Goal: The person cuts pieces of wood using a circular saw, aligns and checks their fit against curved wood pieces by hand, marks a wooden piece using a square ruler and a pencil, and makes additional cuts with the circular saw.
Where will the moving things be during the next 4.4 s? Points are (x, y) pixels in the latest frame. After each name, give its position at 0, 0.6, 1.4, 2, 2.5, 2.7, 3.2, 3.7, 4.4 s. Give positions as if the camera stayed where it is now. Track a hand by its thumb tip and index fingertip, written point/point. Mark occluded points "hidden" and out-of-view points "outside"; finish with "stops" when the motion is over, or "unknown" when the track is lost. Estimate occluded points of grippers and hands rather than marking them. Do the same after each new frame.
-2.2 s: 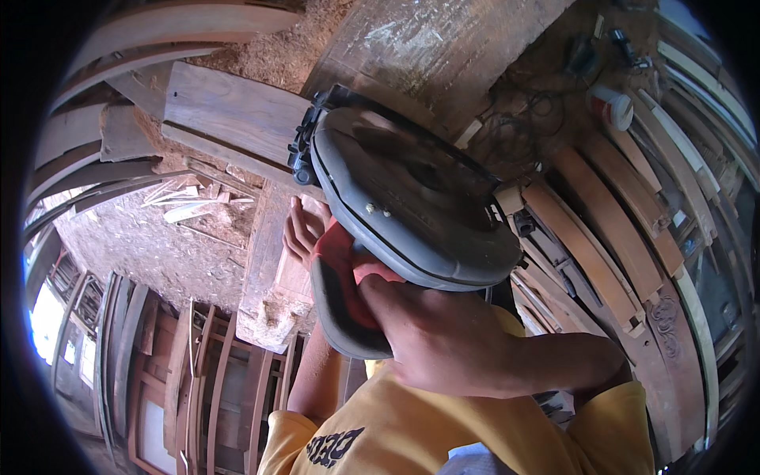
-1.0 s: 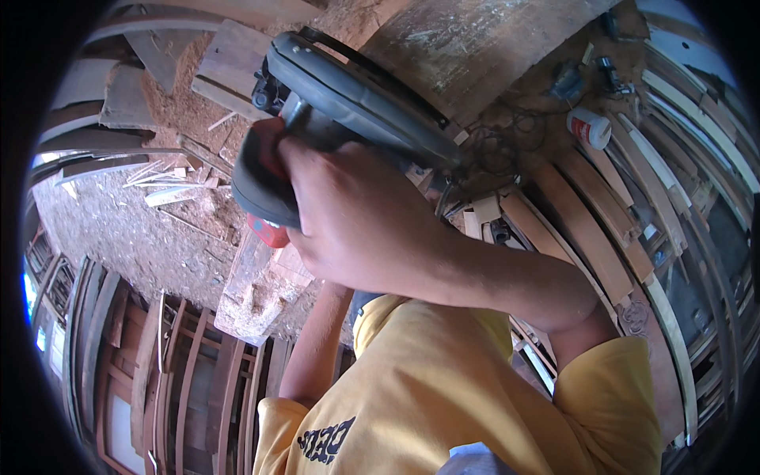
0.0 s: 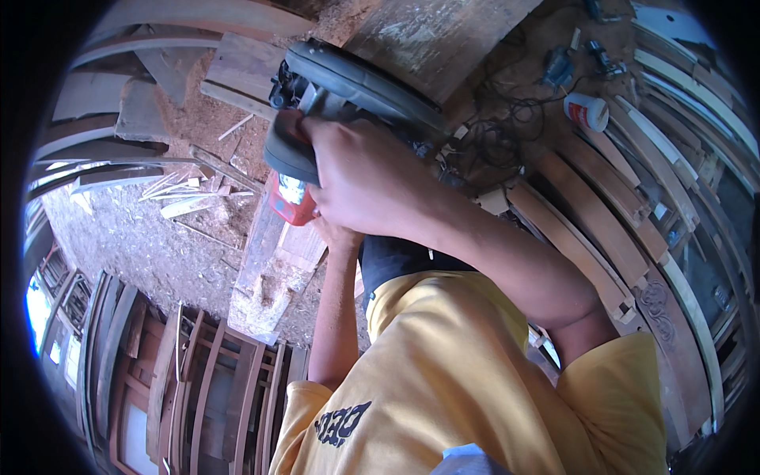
red and grey circular saw: (338, 125) (434, 167) (521, 155) (497, 147) (497, 147) (497, 147) hidden hidden hidden
wooden square cutting guide: (247, 75) (247, 75) (247, 75) (247, 75) (247, 75) (247, 75) (247, 75) (324, 76) (465, 12)
stack of light wooden boards: (304, 241) (304, 241) (304, 241) (304, 241) (304, 241) (304, 241) (304, 241) (304, 241) (316, 205)
small wooden offcut block: (400, 81) (400, 81) (400, 81) (400, 81) (387, 78) (388, 66) (331, 75) hidden hidden
left hand: (368, 201)/(342, 175) (359, 186)/(327, 155) (356, 206)/(300, 167) (361, 208)/(311, 168) (383, 194)/(342, 151) (397, 185)/(356, 140) (394, 175)/(351, 130) (397, 162)/(349, 119) (344, 193)/(299, 159)
right hand: (320, 186)/(311, 146) (425, 243)/(415, 196) (523, 141)/(529, 128) (471, 126)/(470, 120) (393, 95)/(418, 71) (393, 99)/(419, 87) (354, 78)/(333, 31) (414, 103)/(430, 101) (508, 65)/(504, 67)

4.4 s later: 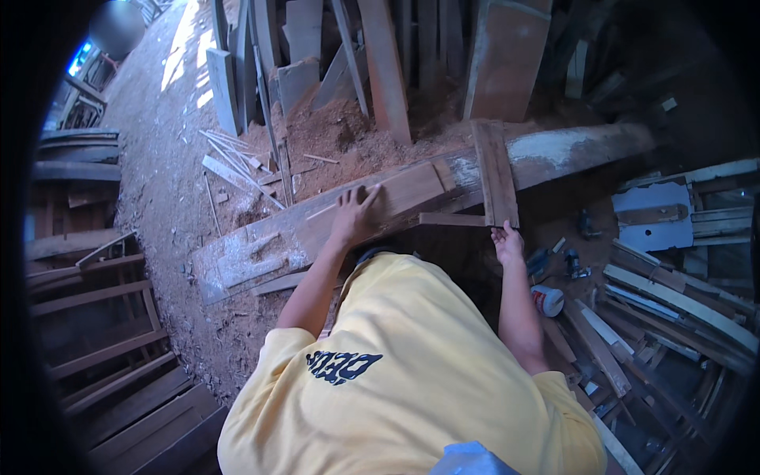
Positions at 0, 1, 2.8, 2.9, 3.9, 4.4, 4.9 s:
wooden square cutting guide: (495, 176) (508, 154) (508, 154) (508, 154) (508, 154) (501, 168) (501, 202)
stack of light wooden boards: (374, 208) (452, 237) (285, 309) (290, 296) (304, 280) stops
stack of light wooden boards: (279, 284) (279, 284) (279, 284) (279, 284) (284, 341) (300, 252) (403, 209)
left hand: (377, 229)/(378, 186) (383, 261)/(358, 209) (291, 296)/(295, 316) (292, 289)/(296, 309) (300, 355)/(305, 348) (304, 316)/(282, 288) (362, 248)/(374, 219)
right hand: (503, 217)/(500, 220) (520, 215)/(525, 195) (277, 265)/(263, 233) (278, 264)/(263, 231) (300, 239)/(290, 223) (494, 195)/(483, 203) (502, 260)/(500, 256)

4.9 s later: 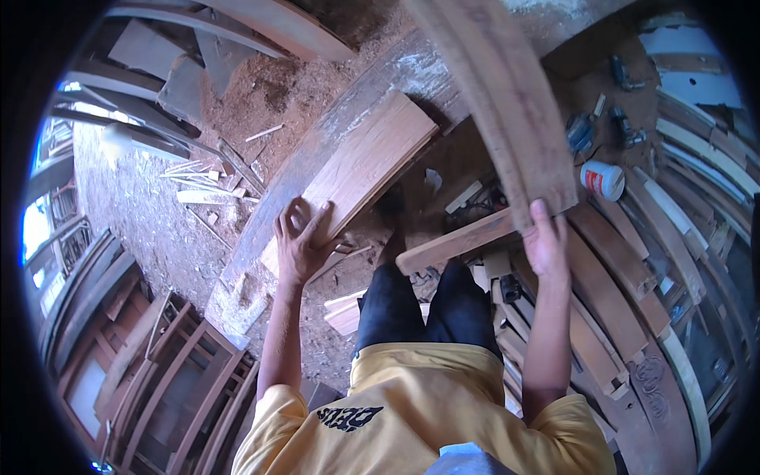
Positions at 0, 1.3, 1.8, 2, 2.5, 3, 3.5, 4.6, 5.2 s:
red and grey circular saw: (509, 203) (509, 203) (509, 203) (509, 203) (509, 203) (517, 197) (597, 219) (382, 245) (378, 213)
wooden square cutting guide: (505, 107) (355, 127) (354, 129) (354, 129) (342, 147) (343, 119) stops
stack of light wooden boards: (354, 178) (335, 204) (314, 223) stops
left hand: (339, 240)/(329, 203) (381, 228)/(346, 169) (381, 229)/(344, 169) (379, 230)/(342, 170) (359, 232)/(306, 173) (303, 240)/(235, 194) (375, 209)/(323, 158) (378, 221)/(357, 166) (380, 223)/(364, 167)
right hand: (536, 198)/(532, 180) (399, 171)/(400, 181) (395, 174)/(400, 183) (394, 172)/(399, 182) (451, 186)/(455, 189) (494, 200)/(499, 192) (592, 235)/(599, 228) (430, 247)/(445, 224) (435, 232)/(445, 222)

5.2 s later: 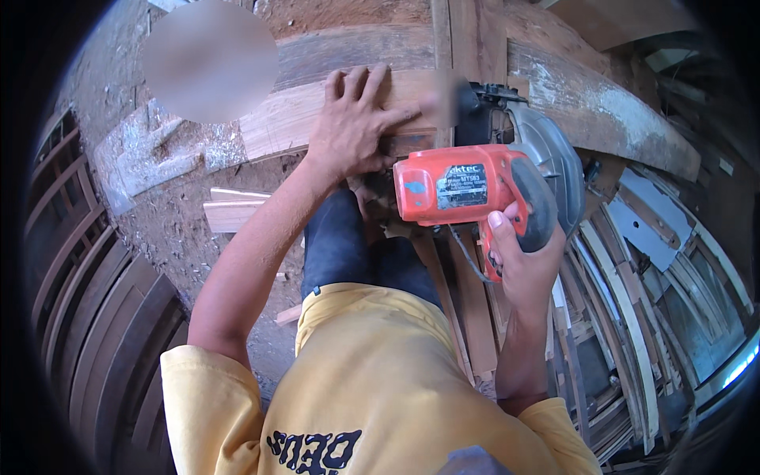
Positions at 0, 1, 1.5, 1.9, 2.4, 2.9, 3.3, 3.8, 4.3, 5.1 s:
red and grey circular saw: (493, 176) (497, 179) (492, 182) (494, 188) (504, 163) (509, 131) (504, 96) (510, 29) (532, 241) (442, 198)
left hand: (386, 153)/(434, 99) (381, 155)/(430, 106) (384, 152)/(425, 108) (387, 156)/(428, 106) (394, 157)/(428, 108) (385, 167)/(397, 118) (386, 170)/(403, 124) (382, 165)/(424, 111) (351, 153)/(392, 93) (353, 172)/(366, 75)
right hand: (494, 216)/(502, 213) (496, 218)/(512, 211) (489, 224)/(502, 198) (488, 227)/(501, 217) (500, 196)/(514, 187) (508, 147)/(520, 148) (508, 104)/(522, 97) (548, 2)/outside (531, 267)/(542, 247) (422, 184)/(431, 180)

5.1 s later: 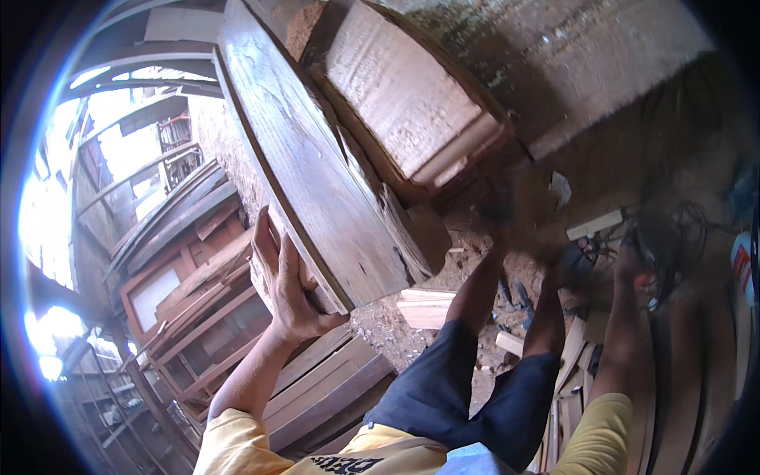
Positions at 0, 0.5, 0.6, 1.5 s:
red and grey circular saw: (647, 255) (635, 368) stops
wooden square cutting guide: (311, 166) (338, 120) (347, 122) (730, 184)
stack of light wooden boards: (279, 255) (279, 255) (279, 255) (322, 162)
left hand: (360, 314)/(291, 213) (374, 287)/(329, 204) (373, 294)/(333, 201) (297, 225)/(269, 186)
right hand: (621, 242)/(631, 232) (396, 247)/(442, 239) (407, 239)/(446, 233) (665, 430)/(685, 380)

